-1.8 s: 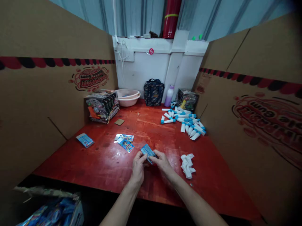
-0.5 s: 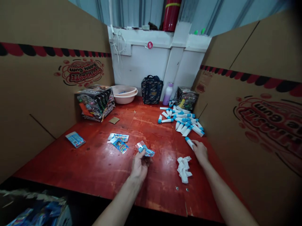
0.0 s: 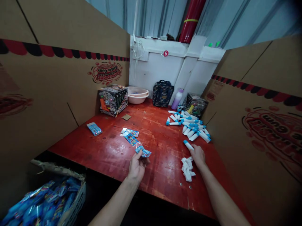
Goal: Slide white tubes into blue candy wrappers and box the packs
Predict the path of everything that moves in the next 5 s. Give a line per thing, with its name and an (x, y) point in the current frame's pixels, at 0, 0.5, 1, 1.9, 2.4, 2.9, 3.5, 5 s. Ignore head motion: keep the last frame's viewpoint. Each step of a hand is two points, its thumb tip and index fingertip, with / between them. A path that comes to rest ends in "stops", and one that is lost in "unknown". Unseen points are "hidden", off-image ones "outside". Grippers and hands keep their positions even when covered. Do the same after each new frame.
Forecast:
blue candy wrapper: (143, 151) (143, 153) (146, 157) (148, 154) (142, 161) (137, 164) (56, 179) hidden
white tube with blue cap: (189, 146) (159, 165) (157, 167) (153, 162) (145, 165) (137, 165) (56, 179) hidden
blue candy wrapper: (132, 139) (132, 139) (132, 139) (132, 139) (132, 139) (132, 139) (130, 139) (158, 142)
left hand: (143, 150)/(143, 153) (143, 152)/(142, 152) (144, 152)/(143, 152) (152, 159)/(155, 161) (143, 158)/(145, 159) (140, 163)/(142, 165) (69, 177)/(65, 175) (162, 142)/(161, 143)
right hand: (191, 148)/(191, 146) (163, 172)/(160, 164) (164, 178)/(160, 167) (153, 168)/(153, 163) (149, 172)/(148, 176) (142, 174)/(145, 181) (132, 146)/(133, 145) (162, 145)/(162, 153)

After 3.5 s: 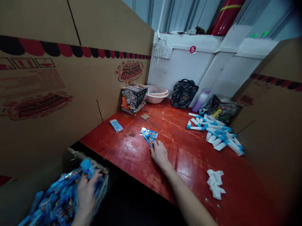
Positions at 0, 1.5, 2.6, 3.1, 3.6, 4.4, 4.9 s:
blue candy wrapper: (150, 139) (183, 147) (168, 149) (162, 153) (164, 158) (165, 160) (164, 165)
white tube with blue cap: (221, 145) (221, 145) (215, 148) (180, 167) (180, 173) (173, 169) (165, 167)
left hand: (98, 169)/(94, 166) (187, 149)/(185, 149) (169, 147)/(169, 150) (163, 152)/(164, 156) (162, 156)/(163, 161) (172, 163)/(172, 163) (166, 163)/(168, 166)
right hand: (152, 147)/(152, 145) (187, 152)/(185, 160) (220, 153)/(218, 151) (189, 177)/(190, 174) (192, 186)/(187, 183) (176, 175)/(175, 170) (171, 176)/(172, 177)

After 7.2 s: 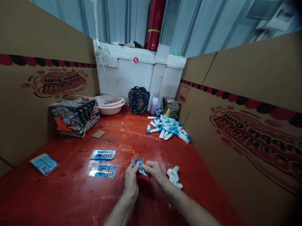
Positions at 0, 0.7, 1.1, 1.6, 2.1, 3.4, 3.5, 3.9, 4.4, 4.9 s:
blue candy wrapper: (139, 166) (130, 158) (117, 174) (105, 204) (100, 222) (99, 200) (102, 204) (94, 221) outside outside
white tube with blue cap: (169, 136) (168, 136) (161, 147) (133, 201) (132, 211) (121, 205) (123, 205) (118, 212) (112, 211) outside
left hand: (140, 162)/(141, 165) (130, 155)/(130, 159) (119, 166)/(120, 171) (108, 183)/(111, 187) (105, 194)/(111, 195) (111, 193)/(121, 193) (116, 198)/(127, 198) (107, 196)/(109, 195) (112, 206)/(112, 207) outside
right hand: (141, 166)/(145, 175) (169, 141)/(170, 136) (164, 150)/(163, 147) (142, 214)/(135, 203) outside/(135, 211) (121, 218)/(123, 219) (120, 219)/(124, 222) outside outside/(117, 225) (100, 206)/(100, 209)

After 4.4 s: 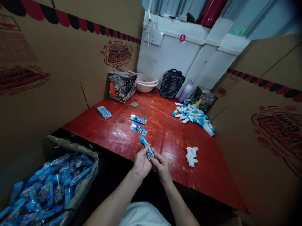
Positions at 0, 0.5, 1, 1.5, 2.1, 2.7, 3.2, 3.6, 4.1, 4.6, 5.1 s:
blue candy wrapper: (147, 148) (114, 146) hidden hidden hidden hidden hidden hidden hidden hidden hidden
white tube with blue cap: (148, 149) (114, 146) hidden hidden hidden hidden hidden hidden hidden hidden hidden
blue candy wrapper: (139, 129) (139, 129) (139, 129) (139, 129) (137, 132) (148, 133) (159, 131) (164, 124) (160, 121) (157, 125) (155, 133)
white tube with blue cap: (186, 121) (186, 121) (186, 121) (186, 121) (186, 121) (186, 121) (186, 121) (186, 121) (185, 116) (176, 125) (169, 140)
left hand: (149, 146)/(150, 146) (122, 150)/(119, 145) unknown
right hand: (151, 157)/(149, 157) (140, 144)/(138, 147) (144, 135)/(143, 137) (145, 136)/(144, 137) (143, 135)/(144, 133) (152, 132)/(150, 138) (163, 131)/(163, 136) (168, 119)/(167, 127) (183, 119)/(186, 121) (179, 130)/(176, 128) (173, 146)/(171, 141)

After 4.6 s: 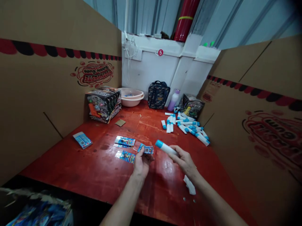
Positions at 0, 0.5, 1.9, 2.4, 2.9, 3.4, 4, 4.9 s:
blue candy wrapper: (145, 149) (142, 163) (131, 176) (126, 181) (110, 181) outside hidden hidden
white tube with blue cap: (166, 148) (160, 174) (135, 182) (125, 184) (107, 183) outside hidden hidden
blue candy wrapper: (126, 156) (126, 156) (126, 156) (126, 156) (126, 156) (126, 156) (132, 155) (145, 143)
left hand: (144, 147)/(146, 149) (139, 160)/(140, 162) (132, 173)/(133, 175) (126, 177)/(128, 180) (111, 177)/(113, 178) outside (122, 175)/(123, 170) (147, 139)/(146, 142)
right hand: (170, 154)/(168, 150) (166, 181)/(161, 173) (140, 188)/(142, 195) (133, 189)/(136, 196) (120, 186)/(118, 193) (132, 159)/(132, 160) (137, 158)/(136, 160) (157, 131)/(158, 137)

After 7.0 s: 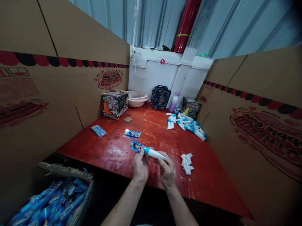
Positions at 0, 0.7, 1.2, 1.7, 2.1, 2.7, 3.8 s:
blue candy wrapper: (138, 148) (140, 145) (139, 151) (136, 152) (136, 155) (134, 160) hidden
white tube with blue cap: (155, 154) (151, 156) (148, 159) (141, 163) (141, 160) (135, 160) hidden
left hand: (144, 148)/(147, 148) (147, 152)/(153, 153) (145, 153)/(150, 156) (135, 152)/(139, 154) (140, 156)/(141, 158) (134, 153)/(134, 155) (79, 176)/(74, 172)
right hand: (158, 158)/(156, 154) (152, 161)/(149, 158) (146, 160)/(146, 167) (144, 167)/(144, 170) (145, 162)/(145, 168) (141, 163)/(143, 172) (137, 138)/(137, 138)

